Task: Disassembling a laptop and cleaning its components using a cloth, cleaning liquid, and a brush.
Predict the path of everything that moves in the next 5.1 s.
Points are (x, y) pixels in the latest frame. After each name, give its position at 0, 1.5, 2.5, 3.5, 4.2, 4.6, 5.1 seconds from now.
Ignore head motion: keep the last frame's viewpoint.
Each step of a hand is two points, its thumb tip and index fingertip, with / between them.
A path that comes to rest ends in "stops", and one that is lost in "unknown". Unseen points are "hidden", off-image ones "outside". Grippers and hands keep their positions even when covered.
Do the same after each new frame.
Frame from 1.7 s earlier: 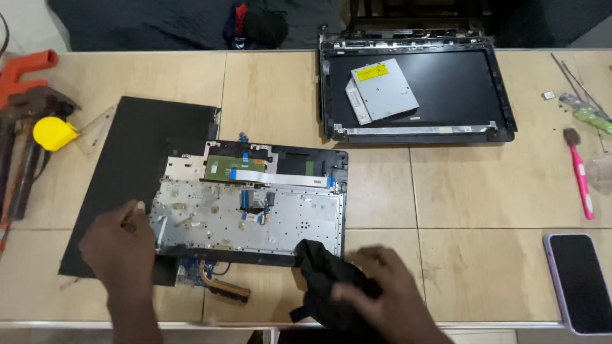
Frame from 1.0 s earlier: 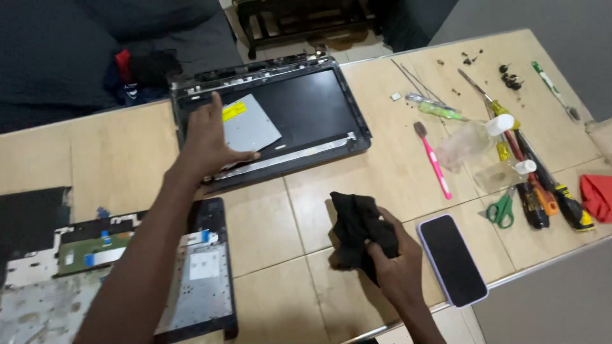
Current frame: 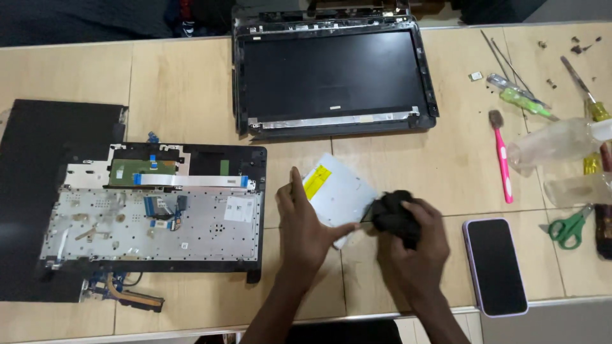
black cleaning cloth: (395, 216) (365, 195) (312, 227) (352, 256) (403, 209) (388, 229) (388, 212)
silver optical drive: (337, 196) (345, 214) (347, 209) (356, 212) (355, 237) (341, 225) (345, 228)
left hand: (358, 226)/(291, 167) (317, 187)/(359, 175) (288, 207)/(321, 199) (319, 215)/(360, 186) (344, 239)/(341, 221) (336, 241)/(326, 206) (347, 234)/(357, 211)
right hand: (404, 232)/(407, 203) (343, 223)/(340, 207) (307, 248)/(297, 232) (374, 256)/(368, 239) (384, 207)/(387, 192) (393, 213)/(397, 196) (356, 226)/(352, 212)

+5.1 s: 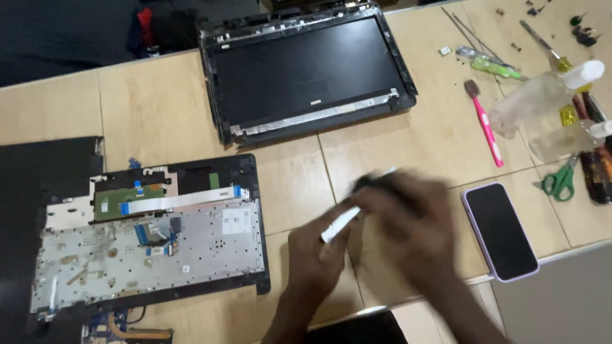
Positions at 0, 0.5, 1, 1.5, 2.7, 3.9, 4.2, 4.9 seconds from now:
black cleaning cloth: (387, 191) (385, 202) (409, 200) (395, 203) (425, 182) (432, 229) (409, 258) (413, 253)
silver optical drive: (348, 216) (359, 217) (356, 218) (357, 230) (348, 205) (366, 185) (379, 192) (332, 189)
left hand: (350, 223)/(356, 198) (355, 229)/(365, 206) (359, 231)/(367, 199) (359, 238)/(373, 216) (353, 216)/(351, 197) (363, 207)/(368, 192) (358, 216)/(374, 204) (277, 178)/(325, 130)
right hand: (358, 210)/(352, 198) (377, 218)/(366, 211) (411, 178)/(409, 169) (394, 205)/(398, 191) (446, 164)/(436, 161) (457, 205)/(441, 213) (402, 207)/(394, 223) (393, 244)/(393, 228)

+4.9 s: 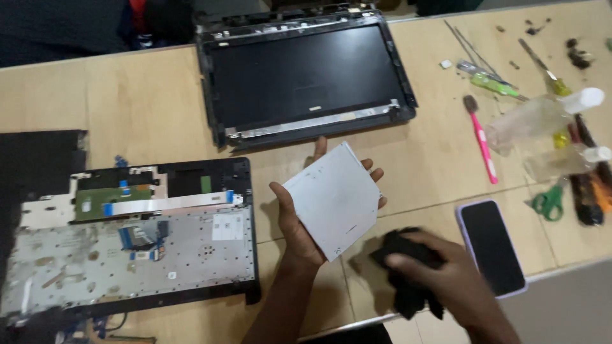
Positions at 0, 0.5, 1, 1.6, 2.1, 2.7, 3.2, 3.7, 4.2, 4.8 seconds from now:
black cleaning cloth: (409, 268) (350, 204) (340, 204) (333, 240) (320, 226) (346, 233) (346, 233) (304, 242) (357, 240) (406, 200)
silver optical drive: (333, 201) (365, 203) (346, 200) (346, 196) (355, 202) (345, 195) (306, 209) (267, 200) (128, 103) (127, 105)
left hand: (277, 188)/(327, 139) (315, 184)/(361, 156) (294, 189)/(351, 160) (293, 190)/(345, 148) (297, 184)/(327, 167) (333, 243)/(353, 172) (288, 240)/(341, 169) (225, 210)/(265, 159) (107, 88)/(101, 93) (131, 91)/(68, 92)
right hand: (390, 259)/(389, 240) (355, 199)/(349, 194) (338, 209)/(332, 198) (316, 235)/(325, 212) (305, 220)/(304, 212) (316, 236)/(331, 204) (336, 226)/(343, 205) (293, 263)/(291, 239) (347, 236)/(350, 217) (415, 159)/(412, 161)

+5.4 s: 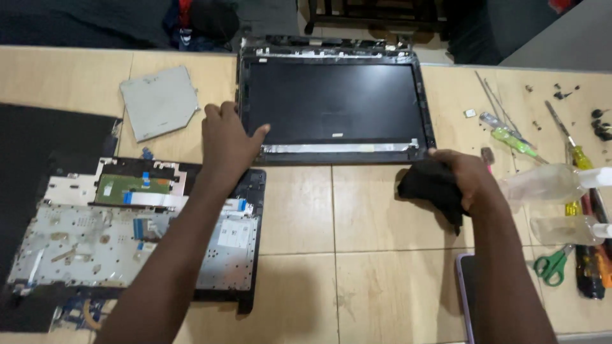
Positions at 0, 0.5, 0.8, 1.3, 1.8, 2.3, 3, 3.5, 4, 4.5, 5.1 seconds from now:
black cleaning cloth: (432, 189) (423, 185) (423, 191) (426, 209) (431, 279) (428, 320) (431, 205) (438, 288) (446, 313) (438, 328) (448, 229)
black U-shaped screen bezel: (330, 53) (326, 49) (328, 47) (315, 26) (317, 157) (329, 203) (317, 195) (314, 192) (313, 194) (311, 195) (330, 200)
left hand: (264, 126)/(233, 107) (238, 116)/(229, 97) (251, 120)/(256, 100) (227, 145)/(240, 119) (218, 251)/(226, 233) (309, 276)/(279, 247) (397, 207)/(412, 194) (387, 211)/(409, 192) (378, 210)/(412, 190) (376, 210)/(409, 191) (438, 263)/(443, 242)
right hand: (429, 156)/(425, 150) (434, 151)/(435, 148) (430, 155)/(432, 151) (431, 165)/(420, 164) (442, 245)/(436, 234) (453, 293)/(454, 280) (412, 203)/(427, 190) (424, 293)/(431, 274) (440, 319)/(447, 300) (439, 334)/(441, 316) (414, 199)/(415, 188)

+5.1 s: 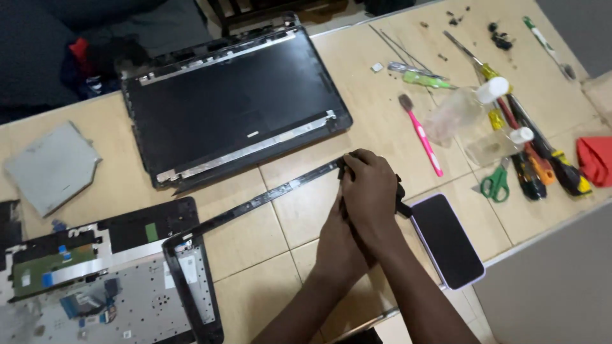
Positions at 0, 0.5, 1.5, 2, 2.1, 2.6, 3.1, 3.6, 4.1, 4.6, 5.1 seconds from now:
black cleaning cloth: (387, 186) (366, 181) (352, 179) (343, 171) (352, 166) (244, 222) (172, 257) (274, 227) (272, 221) (279, 203) (223, 227)
black U-shaped screen bezel: (260, 200) (265, 204) (261, 199) (270, 203) (276, 197) (281, 199) (273, 201) (237, 221) (266, 214) (285, 193) (266, 201)
left hand: (385, 223)/(384, 201) (324, 221)/(312, 193) (274, 231)/(246, 197) (286, 229)/(260, 194) (295, 225)/(270, 192) (304, 211)/(301, 197) (358, 217)/(318, 178) (290, 293)/(291, 289) (216, 340)/(194, 340) (243, 305)/(211, 283) (230, 317)/(201, 292)
right hand: (348, 169)/(345, 158) (367, 172)/(372, 156) (331, 172)/(322, 165) (352, 172)/(342, 153) (353, 171)/(351, 149) (246, 226)/(240, 203) (167, 262)/(163, 241) (253, 213)/(257, 197) (234, 232)/(233, 219) (253, 203)/(255, 185) (189, 235)/(179, 224)

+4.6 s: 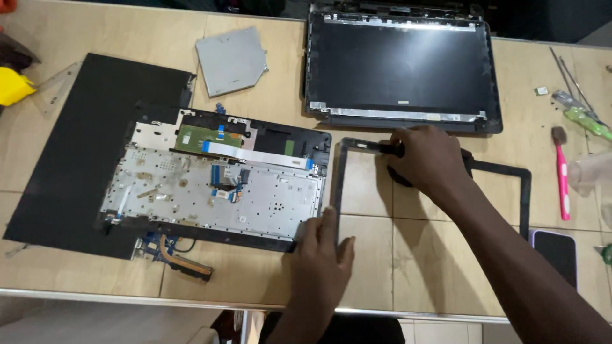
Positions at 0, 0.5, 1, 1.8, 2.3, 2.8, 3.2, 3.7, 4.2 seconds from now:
black cleaning cloth: (411, 167) (367, 164) (371, 189) (371, 152) (442, 173) (493, 209) (510, 196) (505, 194) (548, 175)
black U-shaped screen bezel: (435, 158) (425, 156) (422, 159) (426, 157) (435, 163) (431, 162) (432, 163) (427, 164) (434, 143)
left hand: (353, 238)/(333, 207) (331, 244)/(329, 210) (331, 251)/(325, 216) (331, 255)/(324, 239) (332, 253)/(324, 240) (345, 163)/(336, 140) (337, 155)/(334, 153) (342, 160)/(341, 146) (346, 128)/(340, 129)
right hand: (388, 157)/(393, 143) (332, 160)/(332, 146) (332, 207)/(323, 192) (344, 150)/(341, 144) (421, 154)/(419, 142) (487, 184)/(481, 167) (484, 176)/(481, 167) (481, 174)/(479, 167) (519, 150)/(501, 156)

